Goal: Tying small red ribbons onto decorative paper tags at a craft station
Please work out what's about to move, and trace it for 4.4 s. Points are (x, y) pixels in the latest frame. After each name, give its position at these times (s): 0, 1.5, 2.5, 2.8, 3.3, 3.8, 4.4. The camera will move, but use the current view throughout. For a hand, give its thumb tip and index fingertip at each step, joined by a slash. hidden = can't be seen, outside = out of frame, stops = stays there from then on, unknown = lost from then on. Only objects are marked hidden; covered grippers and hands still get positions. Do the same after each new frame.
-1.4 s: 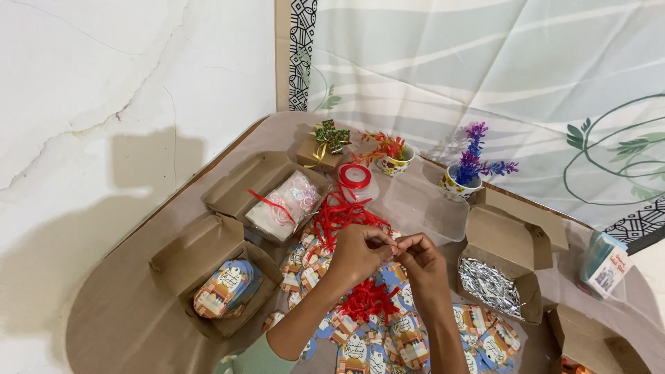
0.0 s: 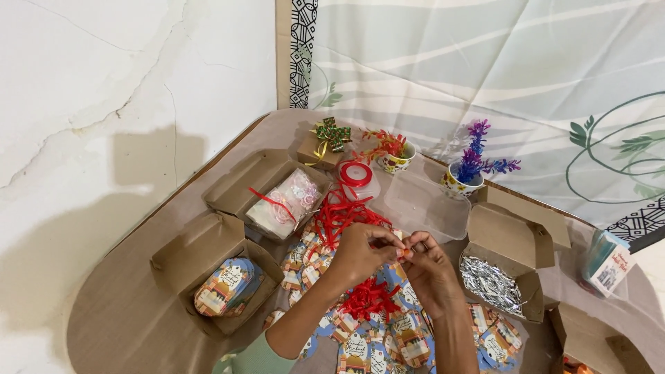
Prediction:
small red ribbon strip: (403, 250) (400, 239) (402, 245) (398, 239) (393, 235) stops
left hand: (405, 251)/(406, 248) (395, 234)/(394, 230) (403, 252)/(401, 230) (402, 249)/(400, 225) (398, 241)/(397, 223) stops
right hand: (403, 253)/(412, 242) (405, 251)/(415, 243) (407, 249)/(413, 244) (406, 246)/(407, 241) (401, 245)/(402, 239) (399, 245)/(400, 242) (401, 242)/(398, 246)

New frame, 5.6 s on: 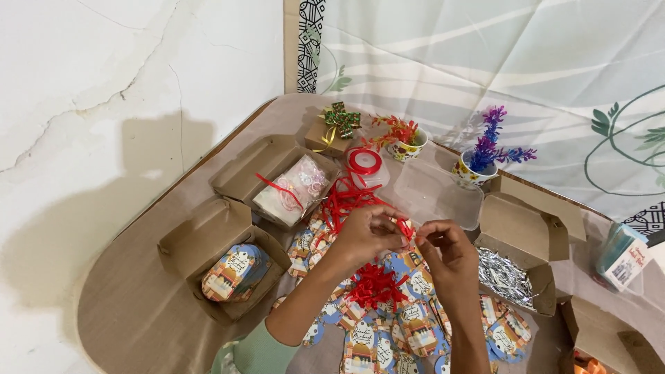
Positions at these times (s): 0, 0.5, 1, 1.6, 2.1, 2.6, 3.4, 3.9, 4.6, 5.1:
left hand: (409, 244)/(409, 222) (407, 241)/(407, 222) (408, 240)/(406, 221) (404, 239)/(404, 219) (408, 237)/(405, 218) (409, 235)/(401, 214) (409, 240)/(410, 225) (399, 220)/(397, 216) (399, 246)/(400, 252) (395, 218)/(397, 221)
right hand: (419, 238)/(419, 232) (409, 240)/(409, 232) (417, 237)/(414, 234) (411, 237)/(409, 236) (407, 238)/(408, 239) (409, 237)/(409, 239) (424, 232)/(418, 232) (459, 232)/(458, 237) (414, 237)/(409, 236) (408, 246)/(404, 243)

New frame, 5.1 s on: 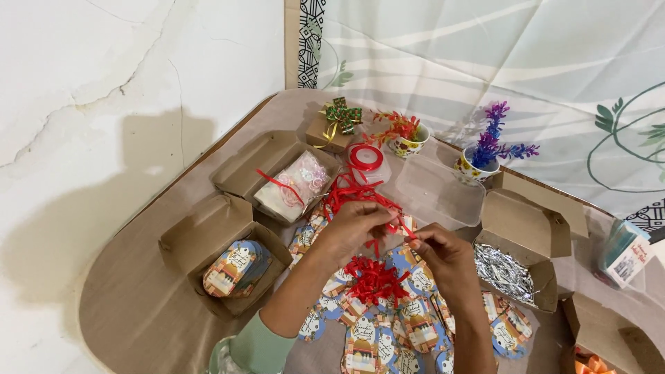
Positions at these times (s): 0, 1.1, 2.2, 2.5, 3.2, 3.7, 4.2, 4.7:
left hand: (396, 215)/(399, 217) (408, 219)/(413, 219) (412, 231)/(411, 222) (410, 230)/(408, 221) (408, 234)/(408, 223) (407, 237)/(407, 228) (409, 245)/(412, 231) (406, 236)/(403, 229)
right hand: (410, 243)/(406, 240) (423, 235)/(425, 227) (416, 233)/(425, 220) (414, 234)/(416, 226) (412, 235)/(413, 228) (410, 236)/(408, 230) (411, 237)/(417, 226) (409, 239)/(409, 233)

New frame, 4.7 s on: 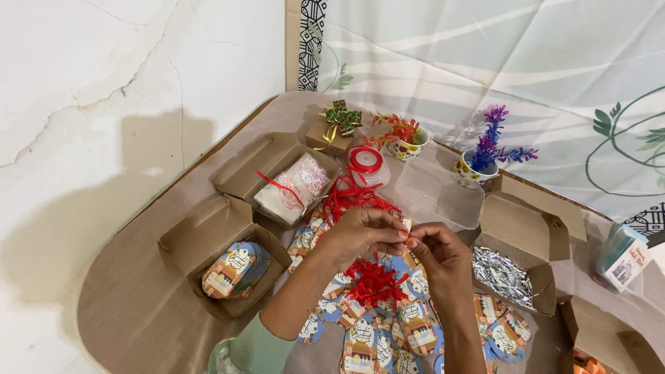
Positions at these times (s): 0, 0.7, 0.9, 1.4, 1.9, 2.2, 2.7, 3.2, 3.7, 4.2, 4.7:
left hand: (405, 238)/(403, 232) (403, 236)/(403, 228) (406, 238)/(404, 229) (408, 234)/(405, 226) (409, 235)/(409, 230) (409, 237)/(412, 226) (386, 213)/(388, 216) (352, 246)/(352, 238) (382, 240)/(383, 242) (384, 249)/(386, 251) (386, 226)/(389, 233)
right hand: (408, 241)/(409, 235) (410, 241)/(406, 235) (408, 242)/(407, 236) (411, 235)/(410, 235) (414, 241)/(414, 241) (413, 238)/(411, 238) (418, 240)/(418, 242) (402, 258)/(402, 242) (397, 237)/(398, 215) (399, 241)/(397, 242) (408, 239)/(404, 240)

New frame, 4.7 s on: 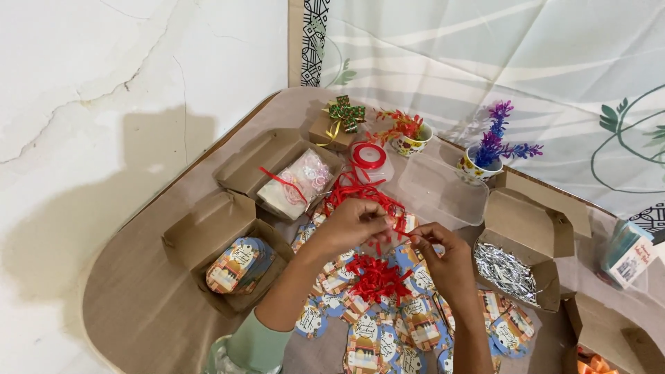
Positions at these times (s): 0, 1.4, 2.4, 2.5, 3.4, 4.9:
small red ribbon strip: (401, 232) (401, 236) (418, 226) (418, 226) (423, 230) (410, 232)
left hand: (389, 223)/(392, 230) (396, 210)/(396, 218) (410, 233)/(407, 227) (413, 233)/(409, 230) (408, 233)/(410, 225) (403, 222)/(400, 219)
right hand: (412, 236)/(407, 236) (403, 249)/(401, 254) (422, 233)/(421, 224) (421, 232)/(421, 222) (416, 233)/(423, 224) (418, 238)/(418, 243)

